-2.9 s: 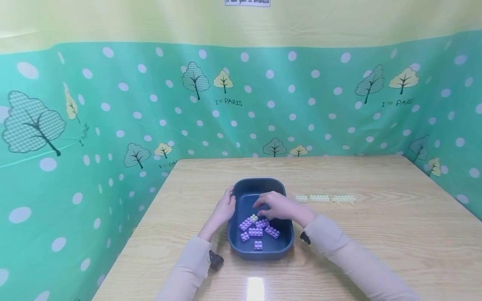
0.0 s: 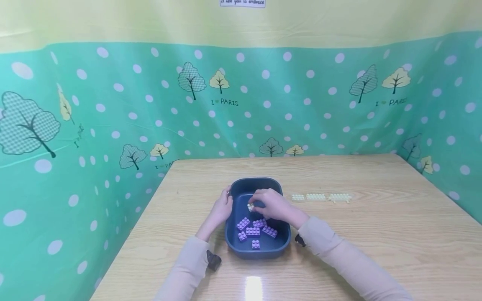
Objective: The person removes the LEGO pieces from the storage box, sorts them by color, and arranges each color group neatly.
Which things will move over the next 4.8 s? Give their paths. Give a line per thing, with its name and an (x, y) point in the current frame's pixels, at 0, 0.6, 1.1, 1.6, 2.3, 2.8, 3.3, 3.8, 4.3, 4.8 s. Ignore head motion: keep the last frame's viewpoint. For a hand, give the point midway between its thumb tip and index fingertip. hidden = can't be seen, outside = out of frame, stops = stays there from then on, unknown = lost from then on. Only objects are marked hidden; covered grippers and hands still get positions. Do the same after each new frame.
small pale yellow LEGO brick: (251, 207) (263, 199) (279, 192) (291, 189) (313, 184) (330, 181) (342, 183) (351, 187) (357, 192) (357, 195)
right hand: (248, 208) (260, 200) (277, 194) (289, 191) (312, 185) (330, 181) (343, 183) (352, 187) (358, 193) (358, 196)

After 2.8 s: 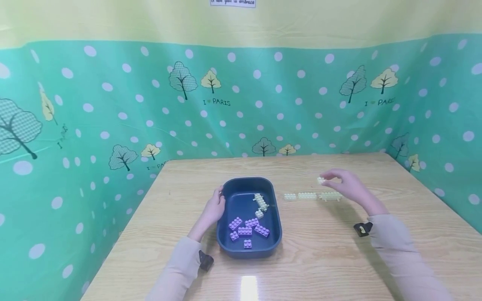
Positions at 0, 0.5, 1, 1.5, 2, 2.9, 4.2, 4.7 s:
small pale yellow LEGO brick: (321, 180) (333, 182) (342, 185) (348, 191) (348, 194) stops
right hand: (321, 180) (333, 182) (343, 186) (348, 191) (348, 195) (349, 198) (337, 186) (316, 185)

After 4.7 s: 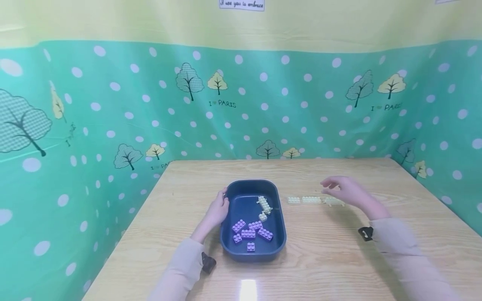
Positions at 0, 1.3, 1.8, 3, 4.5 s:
long pale yellow LEGO piece with pegs: (264, 204) (264, 204) (264, 204) (260, 204) (250, 211)
right hand: (321, 189) (274, 194) (264, 195) (249, 207) (250, 210)

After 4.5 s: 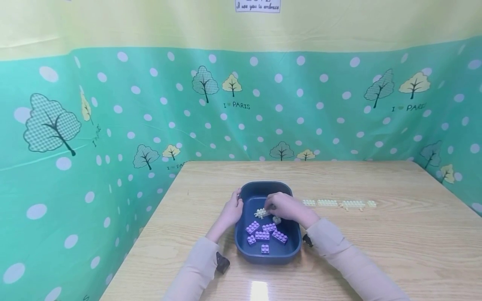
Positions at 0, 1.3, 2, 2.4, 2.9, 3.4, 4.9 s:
long pale yellow LEGO piece with pegs: (264, 212) (262, 212) (271, 199) (288, 193) (308, 188) (327, 188) (370, 194)
right hand: (264, 212) (265, 210) (277, 198) (294, 192) (315, 188) (334, 187) (379, 194)

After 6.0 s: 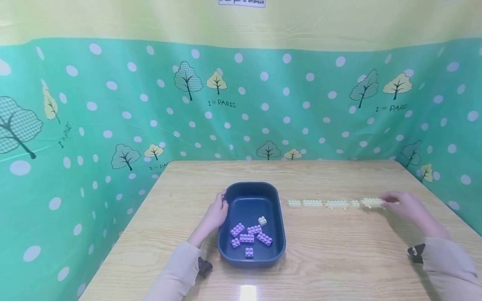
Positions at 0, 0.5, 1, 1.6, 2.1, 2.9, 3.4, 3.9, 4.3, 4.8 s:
right hand: (381, 202) (383, 205) (381, 205) (378, 205) (369, 193) (322, 186) (290, 192) (265, 202) (259, 215) (258, 224)

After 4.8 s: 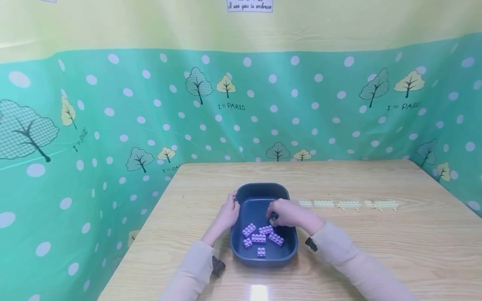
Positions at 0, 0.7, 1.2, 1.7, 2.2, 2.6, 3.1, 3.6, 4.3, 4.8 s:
small pale yellow LEGO brick: (273, 221) (268, 219) (268, 219) (265, 219) (262, 216) (264, 212) (277, 206) (293, 201) (325, 196) (347, 197)
right hand: (268, 224) (263, 224) (265, 223) (263, 222) (259, 218) (261, 215) (275, 208) (292, 205) (323, 197) (347, 198)

